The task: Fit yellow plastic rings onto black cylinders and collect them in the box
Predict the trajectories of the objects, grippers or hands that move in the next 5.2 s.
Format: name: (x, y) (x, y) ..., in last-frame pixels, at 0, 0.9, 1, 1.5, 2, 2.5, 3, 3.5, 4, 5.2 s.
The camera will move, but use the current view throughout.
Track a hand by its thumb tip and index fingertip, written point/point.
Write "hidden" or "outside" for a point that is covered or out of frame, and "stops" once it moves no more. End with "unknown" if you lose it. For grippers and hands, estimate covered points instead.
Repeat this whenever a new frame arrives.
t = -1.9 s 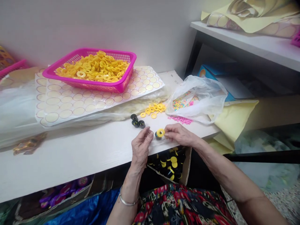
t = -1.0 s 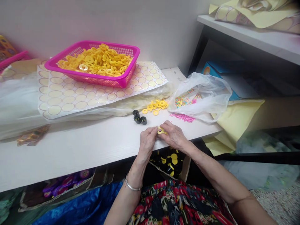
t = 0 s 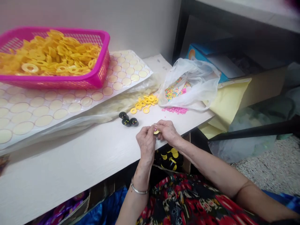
yellow plastic ring with lid: (156, 132) (174, 143) (181, 147) (191, 156) (200, 162) (188, 169) (178, 147) hidden hidden hidden
black cylinder: (157, 135) (176, 148) (183, 152) (195, 163) (187, 157) (182, 153) (179, 150) hidden hidden hidden
black cylinder: (134, 122) (134, 122) (134, 122) (134, 122) (134, 122) (134, 122) (134, 122) (134, 122) (132, 120) (163, 127)
left hand: (154, 126)/(155, 129) (180, 149)/(175, 138) (188, 154)/(183, 143) (201, 166)/(197, 154) (202, 166)/(202, 164) (190, 171)/(191, 167) (161, 146)/(162, 140) (149, 115)/(150, 115) (144, 124)/(142, 120) (169, 130)/(163, 123)
right hand: (153, 124)/(155, 129) (193, 147)/(174, 136) (196, 156)/(179, 139) (212, 166)/(186, 145) (203, 176)/(190, 155) (188, 180)/(180, 167) (177, 148)/(177, 144) (184, 132)/(185, 138) (180, 113)/(179, 114) (180, 118)/(180, 119)

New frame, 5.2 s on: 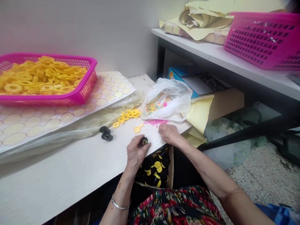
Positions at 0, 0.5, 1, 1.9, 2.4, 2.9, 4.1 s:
yellow plastic ring with lid: (137, 130) (137, 130) (137, 130) (137, 130) (137, 130) (151, 122) (140, 145)
left hand: (149, 143)/(144, 137) (150, 144)/(146, 138) (148, 145)/(149, 142) (150, 144)/(149, 142) (148, 144)/(143, 137) (152, 143)/(143, 134) (141, 139)/(144, 140)
right hand: (161, 131)/(161, 132) (162, 131)/(162, 135) (147, 140)/(147, 143) (147, 142)/(148, 145) (139, 132)/(137, 132) (149, 123)/(143, 124) (145, 144)/(143, 144)

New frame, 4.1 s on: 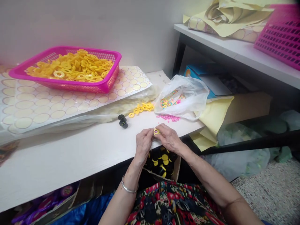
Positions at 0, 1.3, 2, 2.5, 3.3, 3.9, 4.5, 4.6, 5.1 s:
yellow plastic ring with lid: (156, 132) (157, 134) (159, 134) (159, 132) (159, 132) (168, 148) (171, 154) (169, 152) (169, 156)
black cylinder: (155, 134) (155, 137) (157, 136) (157, 135) (156, 134) (166, 150) hidden hidden hidden
left hand: (154, 129)/(156, 131) (161, 138)/(160, 130) (161, 138)/(159, 133) (160, 129)/(160, 132) (161, 141)/(159, 129) (170, 151)/(174, 146) (172, 154)/(177, 157) (170, 155)/(175, 156) (171, 160)/(174, 158)
right hand: (157, 134)/(155, 133) (156, 127)/(157, 133) (162, 136)/(159, 132) (158, 135)/(157, 133) (157, 135)/(158, 132) (171, 151)/(164, 138) (170, 159)/(168, 145) (169, 158)/(166, 145) (169, 164)/(165, 148)

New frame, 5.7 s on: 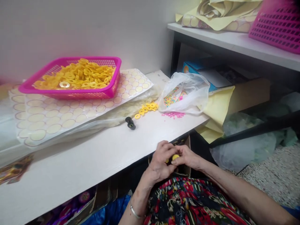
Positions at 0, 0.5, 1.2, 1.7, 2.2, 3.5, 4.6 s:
black cylinder: (131, 126) (131, 124) (155, 126) stops
left hand: (173, 158)/(174, 152) (137, 125)/(132, 124) (157, 128)/(154, 125) (158, 129)/(154, 126) (159, 128)/(155, 125) (158, 128)/(156, 128) (158, 130)/(155, 126)
right hand: (173, 164)/(169, 155) (175, 133)/(176, 135) (168, 125)/(167, 127) (171, 122)/(169, 123) (169, 121)/(168, 123) (158, 124)/(157, 125) (180, 95)/(178, 96)

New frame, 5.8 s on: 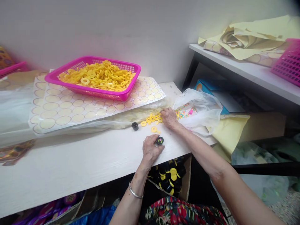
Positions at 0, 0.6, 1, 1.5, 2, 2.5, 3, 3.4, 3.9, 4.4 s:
black cylinder: (160, 141) (161, 141) (160, 140) (160, 140) (160, 143) (161, 145) (162, 147) (162, 148) (173, 166) (182, 176)
yellow plastic ring with lid: hidden (160, 150) (163, 140) (160, 139) (161, 140) (161, 141) (162, 144) (162, 145) (173, 164) (182, 173)
left hand: (162, 146)/(160, 136) (165, 151)/(164, 148) (157, 141)/(156, 139) (159, 137)/(160, 142) (159, 135)/(159, 142) (159, 134)/(158, 142) (162, 136)/(161, 142) (163, 139)/(162, 142) (179, 175)/(178, 158) (185, 179)/(189, 171)
right hand: (161, 115)/(160, 116) (166, 155)/(159, 153) (163, 145)/(161, 141) (159, 142)/(159, 142) (160, 135)/(158, 138) (160, 136)/(160, 139) (161, 136)/(162, 140) (162, 137)/(162, 140) (176, 150)/(169, 157) (186, 180)/(173, 165)

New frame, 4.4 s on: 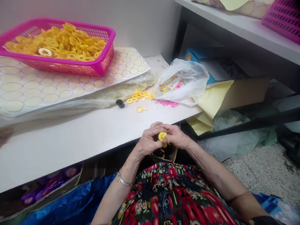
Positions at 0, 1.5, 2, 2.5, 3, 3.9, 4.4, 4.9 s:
black cylinder: (162, 139) (167, 143) hidden hidden hidden hidden hidden hidden
black cylinder: (120, 103) (120, 103) (126, 108) (141, 117) stops
yellow plastic ring with lid: (163, 137) (168, 140) hidden hidden hidden hidden hidden hidden
left hand: (166, 142)/(170, 135) (133, 116)/(127, 111) (132, 111)/(128, 106) (145, 121)/(142, 115) (146, 120)/(143, 116) stops
right hand: (164, 139)/(155, 131) (164, 142)/(162, 133) (167, 123)/(166, 125) (156, 103)/(155, 104) (153, 112)/(154, 115) (155, 114)/(154, 116) (154, 115)/(154, 117) (143, 114)/(143, 117)

